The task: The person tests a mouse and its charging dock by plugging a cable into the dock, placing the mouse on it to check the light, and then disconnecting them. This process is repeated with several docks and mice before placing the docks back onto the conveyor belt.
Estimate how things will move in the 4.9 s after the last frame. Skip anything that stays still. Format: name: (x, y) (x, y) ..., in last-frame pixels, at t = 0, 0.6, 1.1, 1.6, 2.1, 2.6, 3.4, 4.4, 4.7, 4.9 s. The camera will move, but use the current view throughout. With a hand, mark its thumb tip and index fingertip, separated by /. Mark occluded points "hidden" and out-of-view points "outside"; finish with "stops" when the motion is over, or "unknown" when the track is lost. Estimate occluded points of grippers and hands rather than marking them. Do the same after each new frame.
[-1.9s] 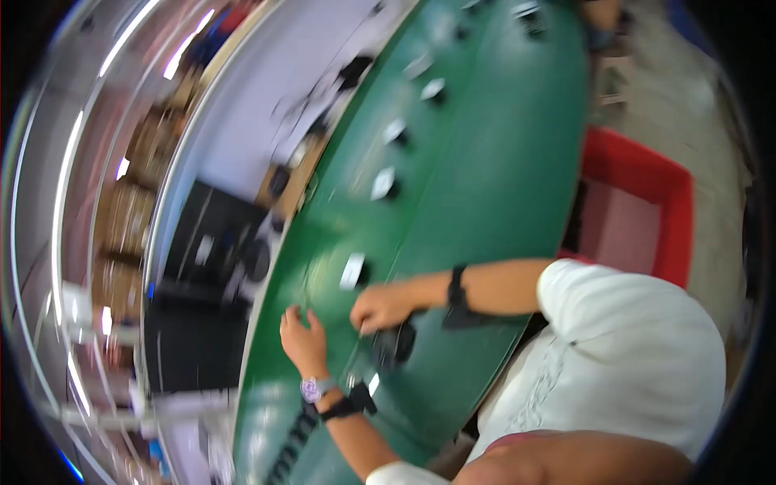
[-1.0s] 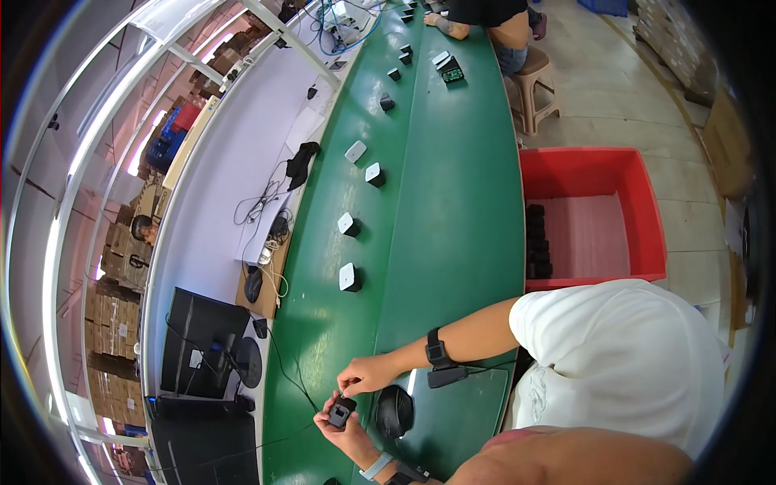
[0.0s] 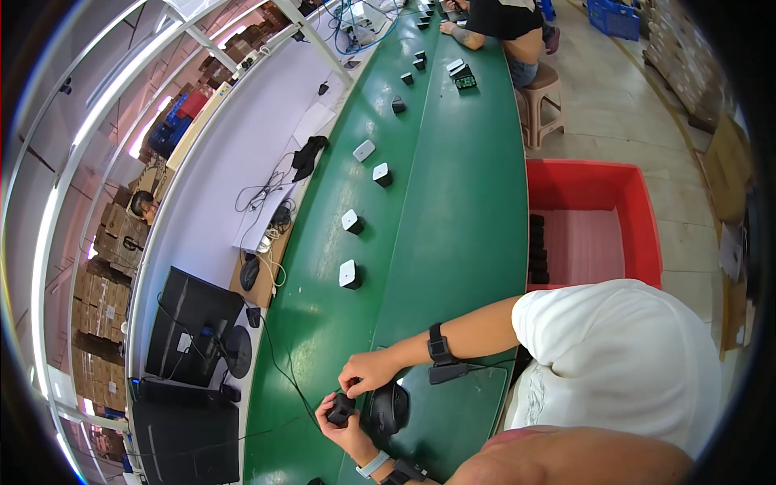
black wireless mouse: (389, 409) (389, 409) (337, 387) (319, 387) (319, 383) (328, 387) (384, 416) (390, 402) stops
black charging dock with white base: (341, 410) (337, 405) (323, 404) (336, 397) (337, 395) (341, 409) (329, 409) (342, 404) (340, 407) (333, 377)
thin black charging cable: (315, 406) (326, 378) (298, 380) (302, 401) (305, 406) (308, 416) (304, 376) (325, 367) (323, 374) (323, 377)
left hand: (358, 409)/(331, 403) (324, 408)/(324, 402) (318, 408)/(314, 399) (347, 397)/(349, 408) (353, 395)/(320, 391) (361, 398)/(336, 391) (324, 407)/(323, 406) (338, 401)/(333, 399) (337, 408)/(329, 403) (350, 386)/(322, 374)
right hand: (352, 397)/(350, 392) (340, 389)/(328, 372) (365, 382)/(341, 382) (349, 386)/(323, 364) (345, 386)/(323, 362) (355, 399)/(325, 372) (398, 420)/(371, 419) (349, 391)/(342, 385) (344, 394)/(339, 388) (347, 372)/(345, 363)

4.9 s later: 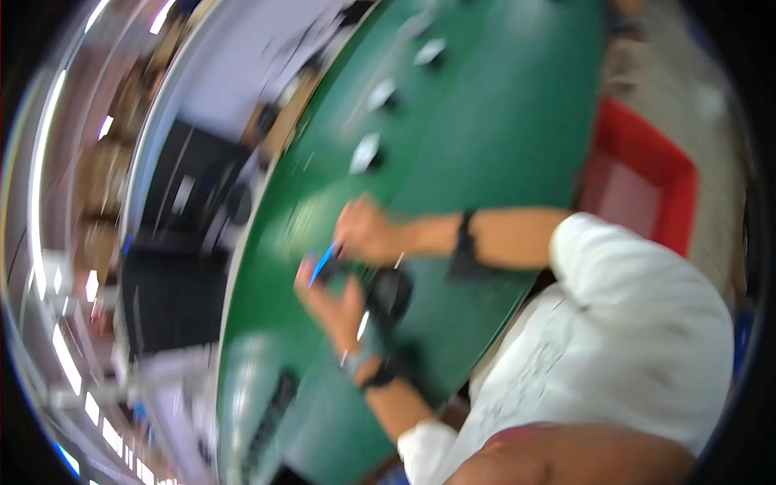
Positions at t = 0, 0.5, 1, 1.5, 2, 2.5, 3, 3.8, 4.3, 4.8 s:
black charging dock with white base: (327, 266) (322, 309) (286, 378) stops
black charging dock with white base: (367, 154) (367, 154) (367, 154) (370, 171) (329, 295) (333, 297) (339, 301) (329, 297) stops
thin black charging cable: (316, 265) (314, 276) (320, 267) (307, 273) (295, 279) (315, 275) (317, 275) (322, 270) (321, 270) (315, 247)
left hand: (344, 279)/(316, 261) (333, 315)/(318, 303) (288, 272)/(264, 273) (366, 192)/(349, 170) (335, 294)/(309, 289) (352, 295)/(327, 290) (353, 296)/(328, 287) (352, 296)/(333, 284) (359, 292)/(337, 282) (361, 287)/(336, 280)
right hand: (344, 262)/(344, 251) (346, 275)/(345, 269) (353, 278)/(351, 275) (354, 287)/(343, 281) (333, 271)/(335, 268) (346, 281)/(348, 276) (346, 283)/(348, 278) (352, 283)/(348, 278) (356, 278)/(349, 274) (348, 280)/(333, 262)

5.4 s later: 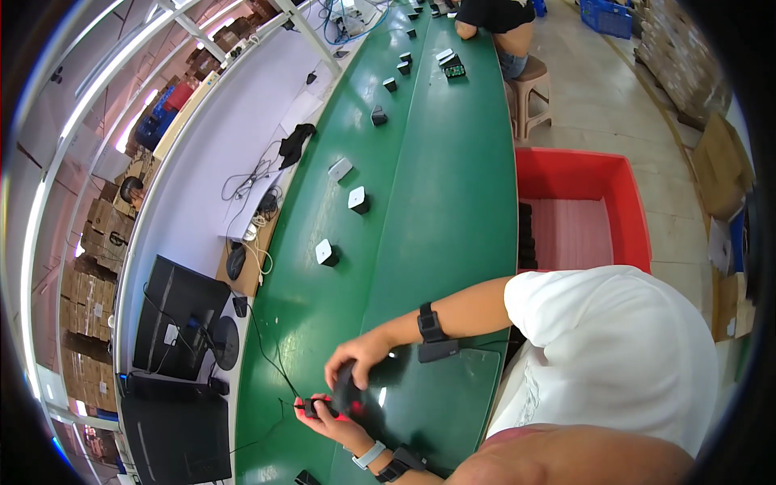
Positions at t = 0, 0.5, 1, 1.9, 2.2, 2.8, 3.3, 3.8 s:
black wireless mouse: (347, 387) (324, 372) (323, 370) (323, 371) (323, 376) (326, 382) (323, 383) (321, 375)
black charging dock with white base: (315, 407) (326, 392) (327, 390) (323, 392) (325, 399) (340, 402) (335, 406) (333, 399)
thin black charging cable: (281, 403) (290, 400) (290, 400) (288, 406) (290, 407) stops
left hand: (317, 400)/(299, 398) (329, 394)/(311, 383) (331, 392)/(311, 381) (336, 393)/(309, 384) (336, 394)/(316, 388) (347, 389)/(335, 382) stops
right hand: (363, 390)/(335, 389) (334, 382)/(305, 364) (335, 383)/(306, 360) (343, 388)/(309, 362) (343, 391)/(310, 360) (351, 389)/(313, 364) (350, 388)/(310, 365) (348, 386)/(312, 356)

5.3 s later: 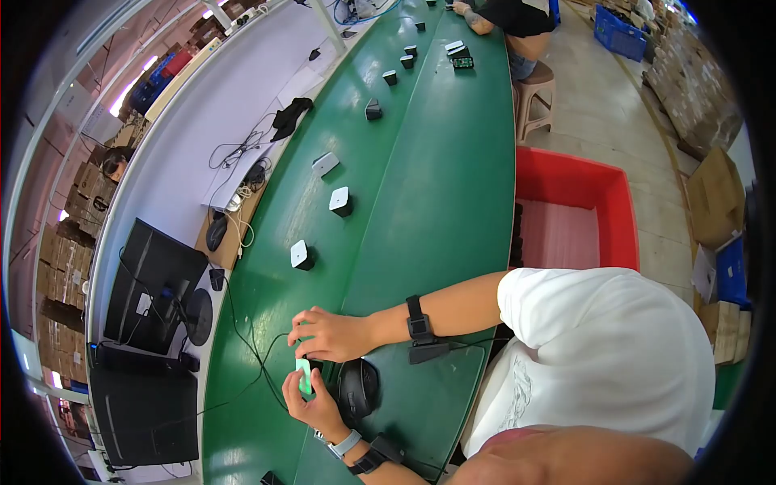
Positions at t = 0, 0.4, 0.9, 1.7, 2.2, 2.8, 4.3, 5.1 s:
black wireless mouse: (358, 388) (358, 388) (358, 388) (358, 388) (358, 388) (358, 388) (358, 388) (338, 361)
black charging dock with white base: (308, 376) (309, 374) (312, 364) (312, 377) (279, 449) (271, 453) stops
black charging dock with white base: (302, 255) (302, 255) (302, 255) (302, 255) (302, 255) (298, 256) (309, 347) (281, 364)
thin black charging cable: (280, 336) (282, 334) (281, 328) (286, 363) (288, 344) hidden (299, 333) (254, 355)
left hand: (313, 372)/(300, 372) (314, 370)/(301, 370) (319, 363)/(303, 365) (320, 381)/(295, 364) (279, 440)/(272, 452) (312, 253)/(286, 245) (329, 349)/(296, 333) (274, 367)/(273, 348)
right hand: (312, 361)/(304, 357) (312, 357)/(305, 354) (317, 349)/(308, 344) (314, 364)/(315, 360) (318, 338)/(316, 336) (333, 350)/(329, 346) (320, 332)/(316, 330) (360, 349)/(325, 351)

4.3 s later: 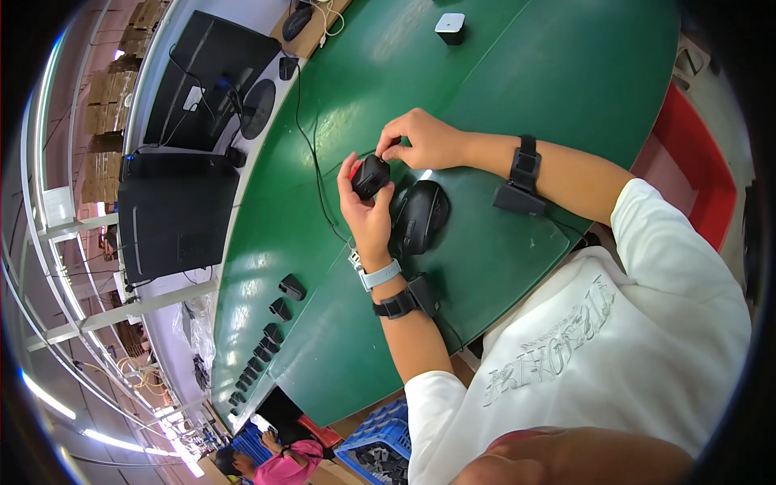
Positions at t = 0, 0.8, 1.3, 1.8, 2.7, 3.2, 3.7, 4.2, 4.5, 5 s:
black wireless mouse: (422, 217) (404, 201) (371, 137) (369, 138) (375, 141) (410, 212) (426, 203) stops
black charging dock with white base: (370, 176) (330, 190) (359, 169) (364, 166) (369, 177) (348, 183) (360, 183) (377, 165) (375, 177) (374, 175)
thin black charging cable: (360, 155) (300, 174) (316, 161) (316, 161) (327, 144) (332, 136) (351, 129) (358, 115) (356, 124) (357, 124)
left hand: (391, 182)/(357, 156) (321, 192)/(325, 168) (379, 171)/(344, 156) (371, 170)/(341, 157) (369, 176)/(356, 160) (344, 177)/(339, 178) (356, 175)/(352, 176) (386, 161)/(373, 159) (389, 171)/(371, 168) (388, 170)/(369, 167)
right hand: (386, 159)/(382, 156) (429, 194)/(387, 184) (388, 149)/(365, 117) (384, 147)/(364, 119) (388, 175)/(367, 129) (422, 219)/(390, 209) (379, 164)/(370, 155) (392, 148)/(389, 142) (390, 157)/(384, 150) (391, 154)/(383, 145)

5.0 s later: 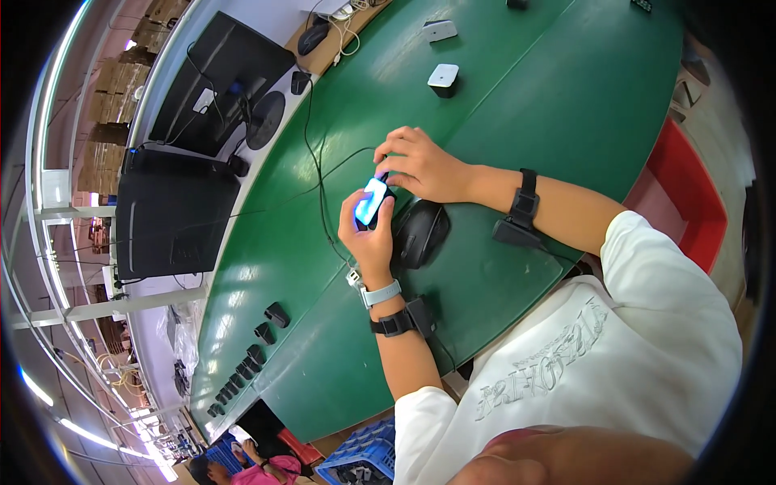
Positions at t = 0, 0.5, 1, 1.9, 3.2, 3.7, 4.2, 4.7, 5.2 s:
black wireless mouse: (421, 233) (421, 233) (421, 233) (421, 233) (421, 233) (418, 232) (402, 144) (388, 155) (390, 179)
black charging dock with white base: (372, 204) (370, 209) (286, 292) stops
black charging dock with white base: (444, 80) (444, 80) (444, 80) (341, 177) (375, 198) (332, 214) (342, 199) (378, 183) (382, 205)
thin black charging cable: (360, 150) (350, 192) (348, 181) (364, 177) (346, 177) (303, 174) (310, 194) (330, 174) (331, 215)
left hand: (387, 199)/(368, 194) (382, 207)/(364, 191) (290, 276)/(275, 290) (347, 191)/(321, 167) (393, 193)/(368, 173) (345, 197)/(328, 186) (331, 204)/(333, 185) (394, 191)/(359, 178) (409, 201)/(379, 181)
right hand: (391, 183)/(384, 175) (384, 193)/(387, 189) (387, 197)/(387, 193) (389, 185)/(388, 180) (400, 158)/(397, 152) (443, 233)/(400, 213) (413, 123)/(391, 136) (402, 159)/(379, 134) (409, 196)/(386, 153)

